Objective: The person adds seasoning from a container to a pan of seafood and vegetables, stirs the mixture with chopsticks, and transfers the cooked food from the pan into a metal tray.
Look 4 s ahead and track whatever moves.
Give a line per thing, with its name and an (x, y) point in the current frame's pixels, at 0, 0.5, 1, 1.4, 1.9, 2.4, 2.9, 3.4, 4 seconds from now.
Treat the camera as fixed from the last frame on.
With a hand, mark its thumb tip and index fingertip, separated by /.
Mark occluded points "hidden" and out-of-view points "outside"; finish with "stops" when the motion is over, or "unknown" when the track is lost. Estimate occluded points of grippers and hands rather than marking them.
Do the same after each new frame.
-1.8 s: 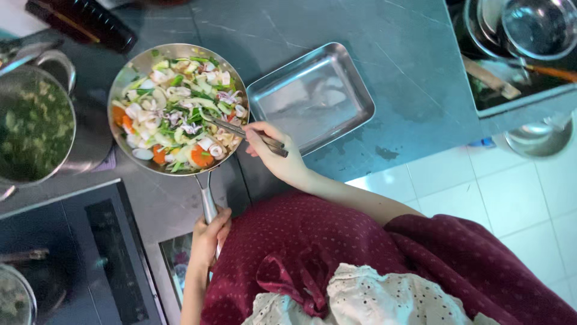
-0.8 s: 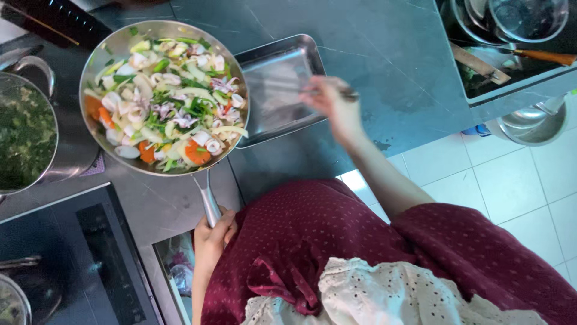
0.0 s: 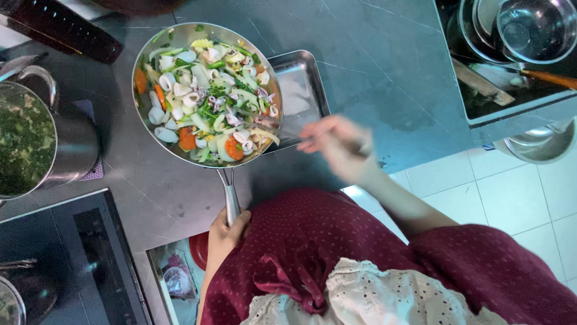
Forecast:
stainless steel frying pan: (207, 96) (213, 97) (198, 95) (195, 97) (193, 95) (196, 92) (193, 91) (172, 90) (173, 84)
pair of metal chopsticks with wooden handles: (320, 142) (311, 141) (335, 154) (304, 152) (284, 162) (307, 149) (273, 152) (323, 133) (262, 135)
stir-fried seafood and vegetables: (207, 101) (222, 101) (211, 100) (213, 101) (211, 97) (219, 95) (217, 94) (211, 95) (214, 90)
left hand: (247, 213)/(247, 219) (247, 217)/(247, 218) (243, 218)/(243, 216) (241, 217)/(241, 217) (240, 217)/(240, 218) (240, 217)/(239, 219) (240, 217)/(236, 218) (228, 215)/(226, 217) (217, 213)/(216, 217)
right hand: (318, 130)/(310, 131) (312, 143)/(307, 136) (324, 156)/(310, 147) (301, 162)/(295, 153) (296, 164)/(283, 156) (312, 158)/(306, 149) (271, 160)/(264, 152) (329, 133)/(322, 127) (271, 147)/(265, 136)

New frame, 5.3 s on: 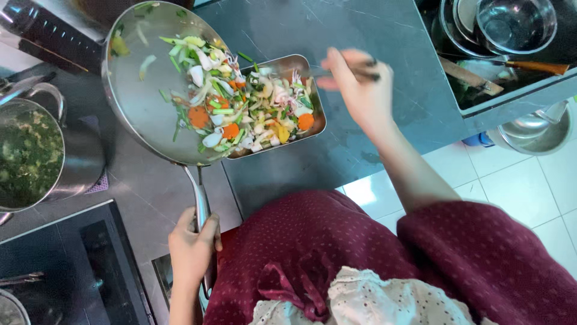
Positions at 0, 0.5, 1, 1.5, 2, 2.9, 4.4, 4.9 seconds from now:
stainless steel frying pan: (173, 84) (171, 88) (167, 90) (174, 90) (177, 92) (205, 80) (214, 67) (218, 65)
pair of metal chopsticks with wooden handles: (329, 70) (278, 52) (276, 53) (259, 43) (270, 30) (327, 70) (296, 88) (275, 102)
stir-fried seafood and vegetables: (236, 101) (234, 105) (228, 106) (236, 108) (233, 111) (247, 111) (255, 123) (249, 123)
left hand: (214, 217)/(215, 220) (216, 219)/(216, 222) (215, 217)/(216, 221) (216, 218)/(215, 220) (216, 220)/(216, 223) (218, 218)/(210, 212) (209, 200)/(197, 198) (208, 199)/(194, 190)
right hand: (330, 58)/(327, 68) (273, 42)/(281, 46) (268, 51)/(282, 53) (247, 43)/(260, 42) (253, 35)/(264, 34) (327, 65)/(330, 67) (287, 80)/(295, 82) (263, 100)/(271, 101)

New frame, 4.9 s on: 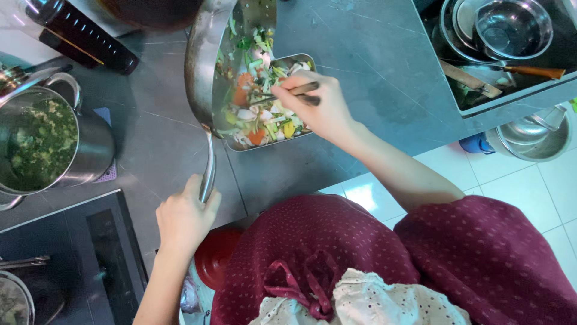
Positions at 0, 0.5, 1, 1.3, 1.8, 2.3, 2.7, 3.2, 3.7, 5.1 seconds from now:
stainless steel frying pan: (229, 61) (230, 63) (232, 61) (230, 61) (209, 62) (204, 57) (208, 58) (209, 60) (212, 63) (229, 61)
pair of metal chopsticks with wooden handles: (284, 96) (289, 114) (290, 101) (283, 119) (301, 165) (286, 129) (269, 42) (267, 60) (287, 43) (294, 64)
stir-fried seafood and vegetables: (265, 101) (267, 102) (271, 104) (273, 105) (279, 107) stops
left hand: (215, 191)/(201, 182) (213, 190)/(200, 188) (213, 191)/(197, 193) (212, 191)/(198, 188) (212, 188)/(199, 181) (210, 191)/(198, 183) (206, 205)/(194, 192) (207, 204)/(200, 194) (210, 205)/(197, 193) (200, 202)/(187, 198)
right hand: (273, 93)/(280, 94) (282, 109)/(289, 111) (283, 100)/(287, 100) (273, 120)/(284, 121) (295, 170)/(297, 165) (281, 146)/(283, 140) (271, 44)/(274, 36) (264, 88)/(259, 74) (286, 59)/(282, 46) (291, 65)/(289, 58)

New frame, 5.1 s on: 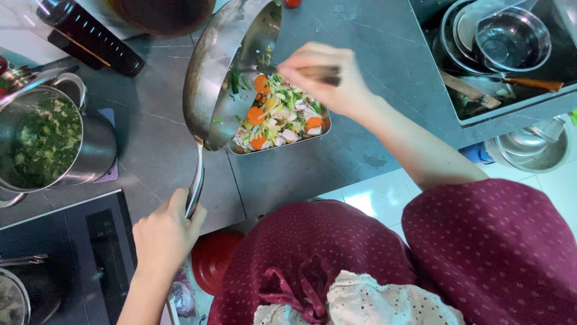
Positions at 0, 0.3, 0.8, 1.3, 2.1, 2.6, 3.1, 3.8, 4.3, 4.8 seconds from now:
stainless steel frying pan: (230, 68) (224, 66) (224, 68) (224, 71) (211, 76) (160, 111) (188, 180) (165, 180) (170, 170) (165, 168)
pair of metal chopsticks with wooden handles: (293, 71) (293, 89) (292, 82) (289, 89) (290, 97) (349, 22) (321, 55) (353, 84) (306, 129) (359, 125)
left hand: (199, 205)/(186, 202) (196, 204)/(184, 197) (191, 204)/(181, 195) (190, 205)/(177, 203) (191, 210)/(176, 206) (195, 247)/(191, 242) (237, 287)/(233, 284) (225, 267)/(224, 265) (223, 256)/(223, 253) (228, 251)/(224, 253)
right hand: (290, 71)/(287, 64) (291, 96)/(290, 90) (284, 91)/(279, 83) (286, 101)/(280, 93) (294, 107)/(282, 102) outside/(342, 5) (269, 74)/(272, 57) (358, 57)/(345, 77) (302, 122)/(299, 129) (358, 119)/(350, 125)

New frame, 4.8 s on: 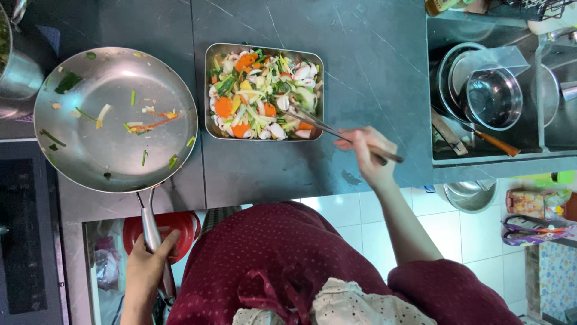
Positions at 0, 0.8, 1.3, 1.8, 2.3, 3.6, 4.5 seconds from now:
stainless steel frying pan: (115, 120) (124, 120) (124, 120) (121, 116) (124, 115) (173, 59) (211, 37)
pair of metal chopsticks with wooden handles: (347, 138) (353, 127) (311, 96) (323, 115) (355, 110) (270, 81) (275, 42)
left hand: (174, 234)/(166, 234) (166, 229)/(170, 224) (173, 224)/(184, 224) (174, 225)/(184, 223) (176, 223)/(168, 233) (194, 224)/(177, 229) (205, 199)/(192, 210)
right hand: (356, 135)/(345, 138) (358, 122)/(343, 123) (313, 91)/(310, 93) (329, 119)/(326, 118) (351, 110)/(348, 110) (229, 85)/(221, 74) (261, 34)/(257, 23)

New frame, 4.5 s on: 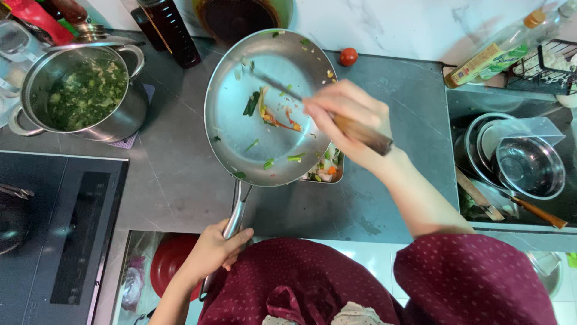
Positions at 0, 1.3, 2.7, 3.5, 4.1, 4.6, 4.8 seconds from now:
stainless steel frying pan: (271, 107) (279, 102) (252, 98) (301, 115) (278, 98) (272, 96) (271, 94)
pair of metal chopsticks with wooden handles: (320, 110) (359, 136) (315, 180) (344, 165) (340, 152) (340, 133) (328, 151)
left hand: (251, 232)/(239, 241) (238, 233)/(228, 235) (233, 222)/(223, 227) (224, 223)/(214, 219) (222, 217)/(211, 218) stops
right hand: (313, 105)/(311, 98) (377, 148)/(369, 139) (312, 186)/(308, 182) (329, 155)/(331, 156) (330, 149)/(332, 146) (339, 129)/(338, 129) (320, 139)/(317, 142)

